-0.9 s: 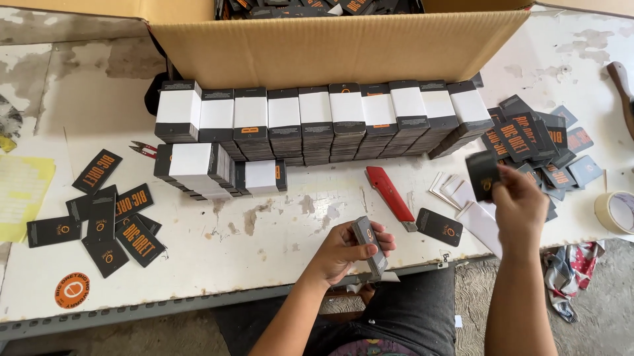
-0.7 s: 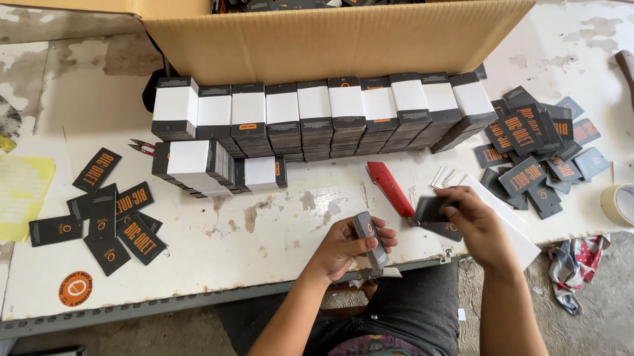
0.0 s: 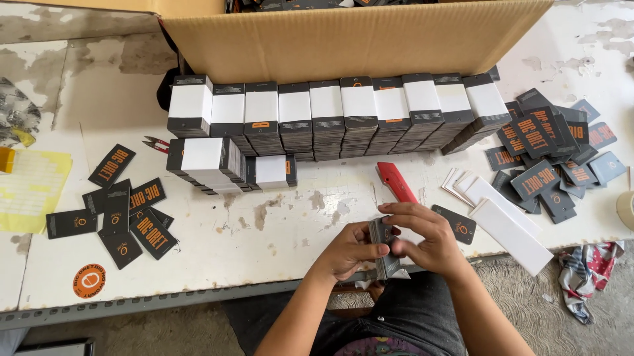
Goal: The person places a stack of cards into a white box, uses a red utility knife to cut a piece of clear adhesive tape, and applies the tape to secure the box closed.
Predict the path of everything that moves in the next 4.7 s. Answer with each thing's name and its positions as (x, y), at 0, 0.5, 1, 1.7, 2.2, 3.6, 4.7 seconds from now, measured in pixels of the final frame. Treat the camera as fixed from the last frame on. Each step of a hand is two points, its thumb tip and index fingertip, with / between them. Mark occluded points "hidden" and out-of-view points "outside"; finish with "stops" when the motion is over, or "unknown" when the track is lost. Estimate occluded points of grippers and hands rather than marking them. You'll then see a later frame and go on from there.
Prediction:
black card with orange logo: hidden hidden hidden hidden (493, 182) (379, 239) hidden
right hand: (387, 253)/(382, 223) (383, 288)/(382, 211) (379, 285)/(381, 216) (512, 155)/(532, 135) (509, 190)/(514, 180) (388, 252)/(388, 245) (477, 178)/(479, 187)

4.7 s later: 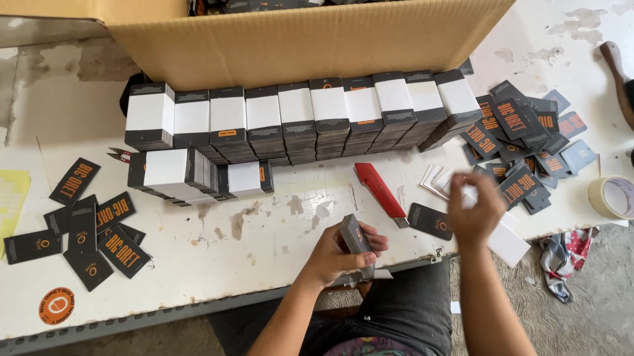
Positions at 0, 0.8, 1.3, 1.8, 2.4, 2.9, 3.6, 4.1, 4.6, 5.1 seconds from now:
stack of black cards: (357, 244) (360, 247) (359, 251) (356, 256) (359, 254) (364, 254) (360, 257) stops
black card with orange logo: (480, 139) (442, 214) (382, 261) (381, 256) (381, 260) (373, 256) hidden hidden hidden hidden
left hand: (377, 261)/(376, 235) (379, 261)/(380, 239) (382, 266)/(384, 241) (373, 273)/(376, 247) (373, 270)/(375, 248) (371, 265)/(379, 238) (370, 269)/(385, 247) (374, 263)/(374, 246) (372, 256)/(372, 245) (373, 254)/(377, 238)
right hand: (452, 175)/(455, 184) (460, 205)/(458, 182) (385, 237)/(382, 228) (386, 234)/(387, 211) (378, 228)/(374, 227) (372, 296)/(378, 256) (369, 297)/(373, 250) (355, 295)/(372, 249) (355, 303)/(371, 257) (351, 298)/(370, 253)

